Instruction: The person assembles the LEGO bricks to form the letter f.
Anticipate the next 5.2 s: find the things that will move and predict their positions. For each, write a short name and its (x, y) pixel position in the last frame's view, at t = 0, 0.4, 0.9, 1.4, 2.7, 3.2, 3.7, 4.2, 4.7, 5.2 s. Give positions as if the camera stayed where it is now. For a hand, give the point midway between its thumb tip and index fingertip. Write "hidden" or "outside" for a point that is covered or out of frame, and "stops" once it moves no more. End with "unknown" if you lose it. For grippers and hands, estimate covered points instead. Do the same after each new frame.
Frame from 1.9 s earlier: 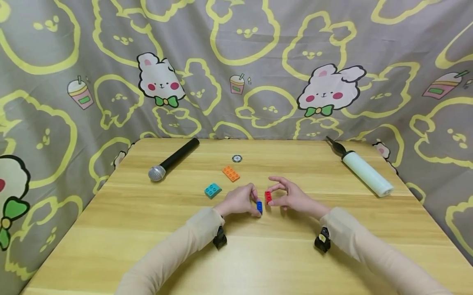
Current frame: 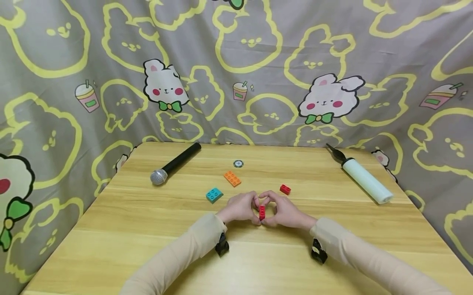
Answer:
orange LEGO plate: (233, 179) (233, 179) (233, 179) (232, 178) (256, 193) (265, 205) stops
left hand: (260, 217) (254, 207) (232, 177) (231, 176) (250, 193) (261, 208) (261, 211) stops
right hand: (261, 211) (262, 212) (262, 212) (262, 212) (261, 211) (261, 211) (260, 211) (260, 210) (260, 210) (271, 208)

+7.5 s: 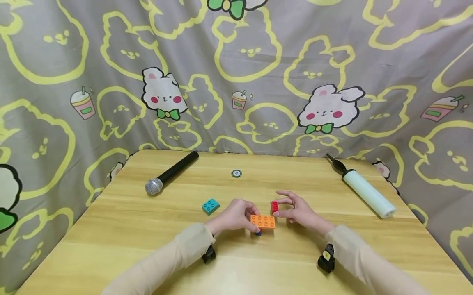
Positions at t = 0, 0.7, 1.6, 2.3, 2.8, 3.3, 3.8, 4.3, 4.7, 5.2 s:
red LEGO brick: (274, 207) (262, 217) stops
left hand: (260, 227) (260, 227) (255, 226) (255, 226) (255, 226) (255, 224) (254, 222) (219, 205) (212, 206) (215, 204)
right hand: (276, 202) (263, 213) (261, 221) (260, 222) (260, 222) (264, 221) stops

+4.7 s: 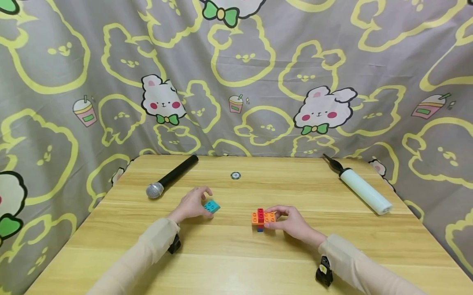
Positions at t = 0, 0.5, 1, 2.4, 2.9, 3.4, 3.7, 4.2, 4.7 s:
blue LEGO brick: (260, 229) (260, 229) (259, 229) (260, 231) (259, 230) (259, 231) (259, 230) (256, 229) (257, 206)
red LEGO brick: (260, 226) (260, 226) (259, 226) (260, 227) (259, 227) (259, 228) (259, 227) (257, 226) (257, 199)
orange LEGO plate: (264, 217) (263, 218) (264, 218) (262, 223) (262, 223) (261, 222) (261, 221) (259, 220) (259, 192)
red LEGO brick: (261, 216) (260, 215) (260, 216) hidden hidden hidden hidden hidden (257, 188)
teal curved LEGO brick: (212, 206) (217, 206) (245, 208) (267, 211) (266, 212) (266, 212) (267, 212) (265, 211) (263, 183)
left hand: (212, 207) (215, 205) (243, 209) (265, 210) (262, 211) (258, 216) (256, 223) (255, 220) (254, 192)
right hand: (266, 220) (266, 220) (266, 220) (265, 222) (265, 222) (265, 221) (265, 222) (270, 219) (269, 194)

